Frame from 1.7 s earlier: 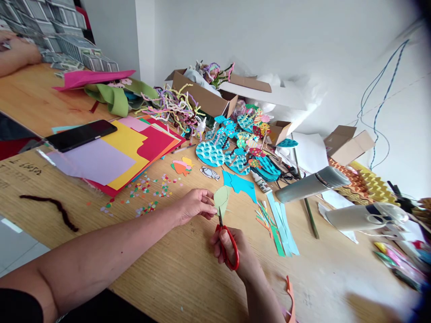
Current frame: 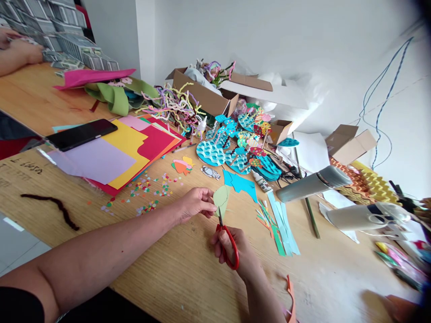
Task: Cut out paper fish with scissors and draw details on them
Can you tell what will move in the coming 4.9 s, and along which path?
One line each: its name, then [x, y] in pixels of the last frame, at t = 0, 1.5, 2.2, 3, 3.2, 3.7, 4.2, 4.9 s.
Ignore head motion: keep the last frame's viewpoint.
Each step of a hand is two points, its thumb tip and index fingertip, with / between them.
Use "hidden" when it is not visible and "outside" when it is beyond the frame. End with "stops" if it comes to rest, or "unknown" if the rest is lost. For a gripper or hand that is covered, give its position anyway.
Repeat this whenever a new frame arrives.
right hand: [218, 228]/[214, 246] [219, 228]/[215, 246] [219, 229]/[214, 246] [218, 229]/[215, 247] [220, 228]/[214, 246] [225, 228]/[215, 246] stops

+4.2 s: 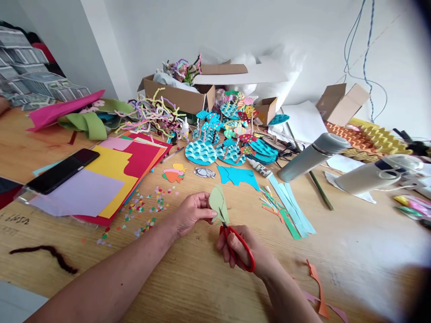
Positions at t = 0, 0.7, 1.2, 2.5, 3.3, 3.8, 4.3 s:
left hand: [222, 215]/[220, 204] [222, 217]/[220, 207] [217, 207]/[213, 205] [220, 216]/[219, 217] stops

